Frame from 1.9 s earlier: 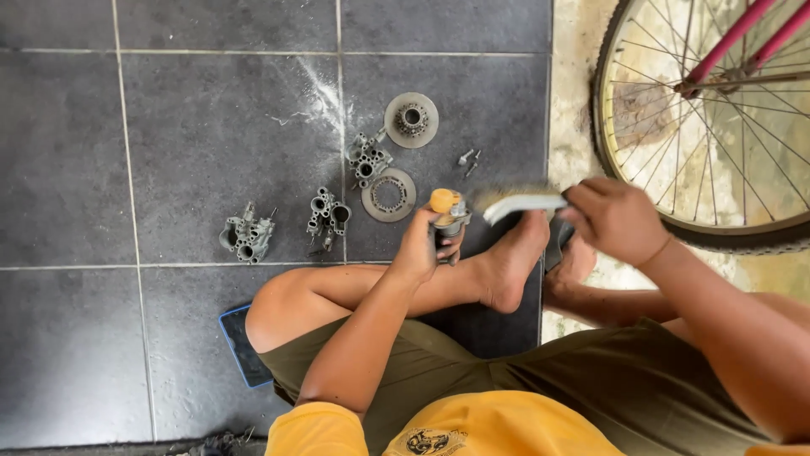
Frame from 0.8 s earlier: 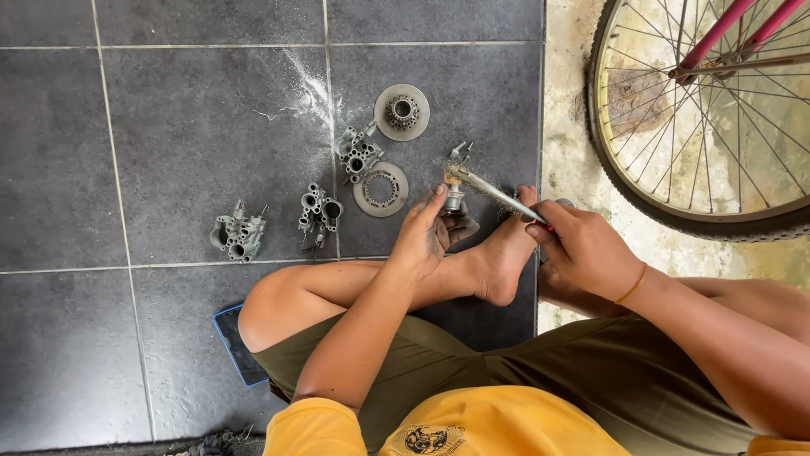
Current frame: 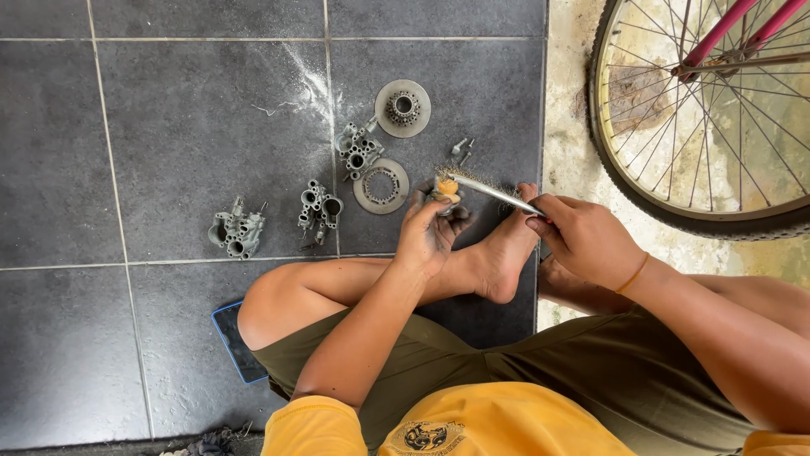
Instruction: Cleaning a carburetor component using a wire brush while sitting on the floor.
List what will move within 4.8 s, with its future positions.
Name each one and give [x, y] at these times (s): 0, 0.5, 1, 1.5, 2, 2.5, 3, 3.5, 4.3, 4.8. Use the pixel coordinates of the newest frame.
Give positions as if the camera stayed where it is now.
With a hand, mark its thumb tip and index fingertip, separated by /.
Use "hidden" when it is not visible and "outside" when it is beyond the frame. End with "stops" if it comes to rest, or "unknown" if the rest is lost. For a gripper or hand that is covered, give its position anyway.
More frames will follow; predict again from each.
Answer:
wire brush with red handle: [494, 193] [485, 203] [500, 185] [487, 207] [482, 212] [493, 195] [478, 208] [480, 220] [497, 203] [493, 207]
metal carburetor part with yellow floats: [445, 200] [441, 192] [448, 189] [454, 197] [457, 204] [457, 204] [471, 208] [466, 218] [474, 198] [472, 199]
left hand: [445, 202]/[436, 186] [447, 199]/[434, 172] [440, 190]/[439, 183] [440, 198]/[435, 186] [438, 197]/[454, 199] [442, 198]/[437, 186] [460, 203]/[436, 191] [441, 212]/[452, 199] [463, 205]/[457, 197] [455, 204]/[443, 198]
right hand: [531, 220]/[538, 219] [528, 226]/[537, 228] [533, 215]/[542, 216] [522, 233]/[531, 233] [520, 235]/[529, 234] [529, 222]/[532, 219] [516, 234]/[521, 234] [515, 239]/[532, 251] [526, 230]/[532, 231] [529, 229]/[539, 225]

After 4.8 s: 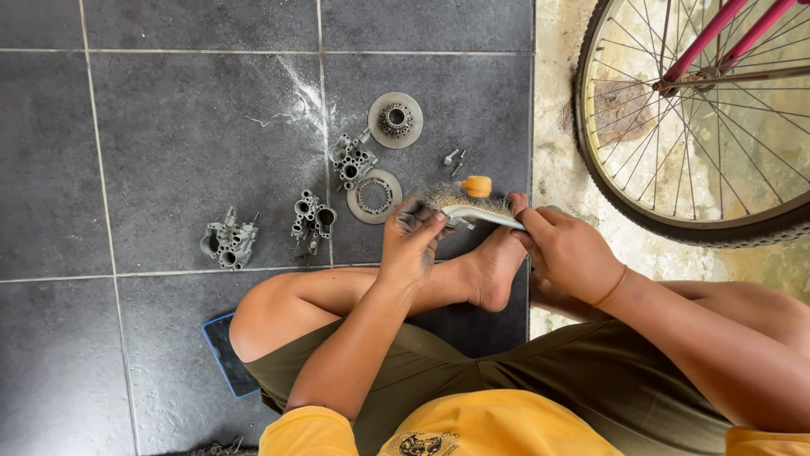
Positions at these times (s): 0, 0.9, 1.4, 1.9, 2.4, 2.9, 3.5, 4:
wire brush with red handle: [481, 213] [480, 205] [493, 196] [493, 201] [503, 215] [519, 187] [536, 174] [533, 198]
metal carburetor part with yellow floats: [461, 205] [466, 209] [453, 205] [462, 209] [463, 210] [460, 203] [495, 229] [499, 234]
left hand: [444, 211]/[432, 205] [468, 217]/[448, 208] [442, 202]/[434, 209] [450, 209]/[444, 210] [452, 212]/[449, 205] [453, 210]/[449, 195] [488, 237]/[477, 215] [497, 252]/[493, 221]
right hand: [516, 234]/[526, 230] [510, 234]/[518, 232] [517, 228]/[530, 233] [526, 228]/[536, 232] [530, 239]/[533, 237] [535, 228]/[543, 233] [520, 243]/[543, 219] [527, 232]/[551, 218]

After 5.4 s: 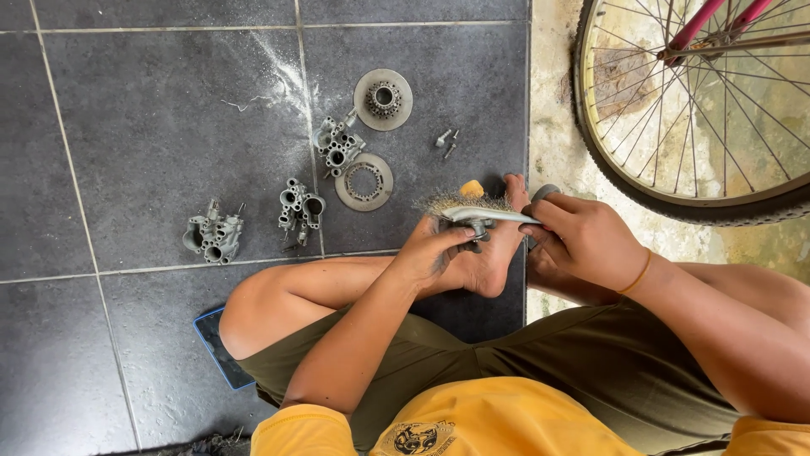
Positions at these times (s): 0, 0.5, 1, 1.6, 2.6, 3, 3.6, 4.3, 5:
wire brush with red handle: [487, 214] [518, 179] [540, 168] [549, 162] [548, 158] [555, 162] stops
metal carburetor part with yellow floats: [471, 217] [478, 219] [488, 218] stops
left hand: [470, 232]/[470, 218] [494, 235]/[486, 214] [494, 236]/[484, 215] [499, 247]/[485, 211] [492, 240]/[478, 205] [493, 243]/[480, 213] [477, 234]/[476, 216] [488, 240]/[481, 216] [456, 224]/[468, 193]
right hand: [529, 226]/[535, 222] [490, 249]/[507, 222] [504, 242]/[510, 211] [512, 236]/[518, 209] [511, 237]/[518, 211] [515, 240]/[521, 216] [514, 242]/[523, 215] [518, 241]/[525, 215] [516, 236]/[526, 208]

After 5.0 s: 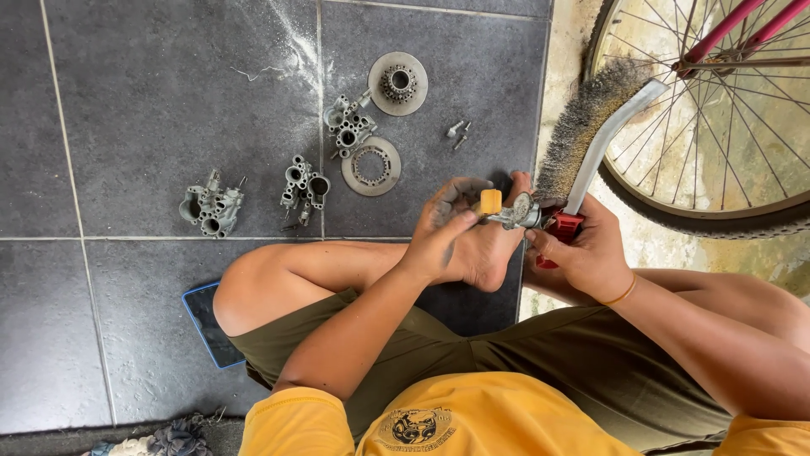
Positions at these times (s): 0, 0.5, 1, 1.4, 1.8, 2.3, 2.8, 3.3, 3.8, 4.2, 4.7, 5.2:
wire brush with red handle: [586, 162] [580, 161] [574, 191] [559, 207] [507, 227] [481, 245] [534, 212] [487, 241] [500, 234] [485, 238] [516, 225] [487, 234]
metal carburetor part with yellow floats: [510, 210] [500, 218] [517, 247] [477, 235] [461, 243] [462, 244] [453, 231] [454, 242] [462, 253] [458, 240] [452, 241] [465, 255]
left hand: [475, 217]/[488, 186] [507, 239]/[499, 211] [487, 233]/[509, 200] [466, 214]/[487, 208] [451, 218]/[487, 202] [447, 201]/[475, 225] [430, 204]/[451, 205] [425, 208]/[453, 219] [442, 224]/[458, 204] [427, 212]/[453, 216] [439, 216]/[449, 217] [456, 228]/[476, 216]
right hand: [531, 234]/[544, 207] [534, 239]/[543, 217] [545, 242]/[558, 232] [535, 249]/[566, 241] [530, 258]/[538, 249] [521, 257]/[521, 249] [549, 248]/[552, 233] [521, 257]/[516, 250] [519, 252]/[519, 244] [521, 247]/[518, 240] [524, 249]/[541, 243] [517, 261]/[519, 256]

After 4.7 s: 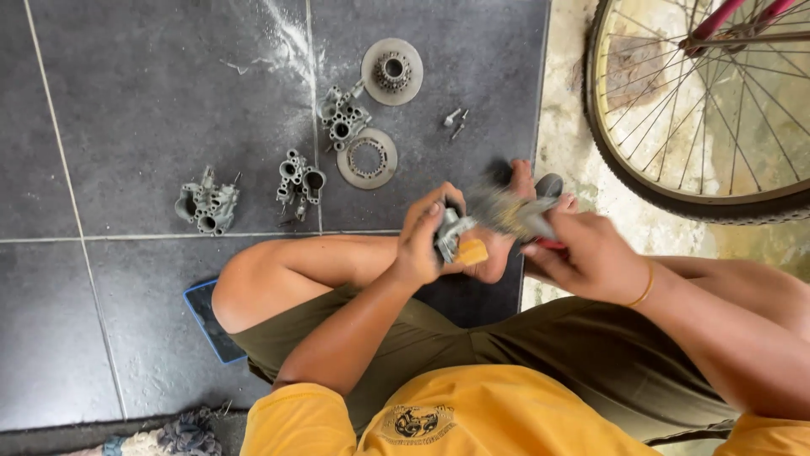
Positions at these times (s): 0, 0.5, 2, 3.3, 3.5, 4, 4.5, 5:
wire brush with red handle: [523, 220] [493, 229] [505, 219] [500, 232] [503, 221] [495, 213] [507, 191] [508, 217]
metal carburetor part with yellow floats: [457, 236] [470, 251] [463, 245] [449, 237] [460, 242] [462, 239] [441, 217] [461, 233]
left hand: [444, 210]/[454, 212] [462, 222]/[482, 210] [462, 233]/[467, 209] [445, 213]/[449, 228] [468, 240]/[450, 214] [451, 219]/[461, 202] [418, 197]/[441, 199] [447, 217]/[451, 198]
right hand: [530, 246]/[548, 240] [523, 257]/[525, 252] [525, 251]/[533, 249] [517, 250]/[533, 247] [518, 244]/[527, 244] [510, 257]/[521, 262] [540, 227]/[541, 212] [530, 243]/[533, 239]

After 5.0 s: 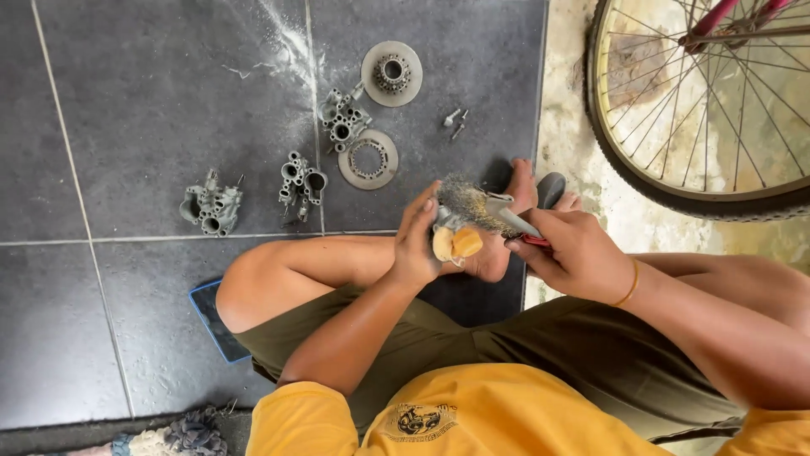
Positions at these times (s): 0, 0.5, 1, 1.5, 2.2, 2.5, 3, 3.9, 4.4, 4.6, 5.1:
wire brush with red handle: [497, 215] [477, 228] [531, 202] [585, 172] [548, 169] [559, 161] [530, 173] [534, 170] [560, 157] [566, 158] [538, 182]
metal carburetor part with yellow floats: [453, 234] [438, 227] [425, 248] [485, 219] [492, 211] [489, 207] [495, 209] [501, 212] [505, 211] [504, 214] [465, 218]
left hand: [439, 219]/[441, 200] [404, 196]/[439, 212] [387, 227]/[427, 227] [476, 232]/[473, 208] [465, 211]/[474, 190] [458, 199]/[468, 181] [469, 206]/[475, 186] [477, 207]/[484, 188] [486, 215]/[485, 192] [492, 226]/[489, 195] [438, 190]/[469, 202]
right hand: [521, 240]/[523, 237] [505, 254]/[506, 243] [524, 237]/[549, 240] [520, 244]/[538, 229] [507, 241]/[518, 216] [518, 234]/[525, 212] [516, 245]/[516, 217] [524, 235]/[521, 212] [521, 233]/[531, 207] [512, 237]/[527, 211] [531, 228]/[530, 235]

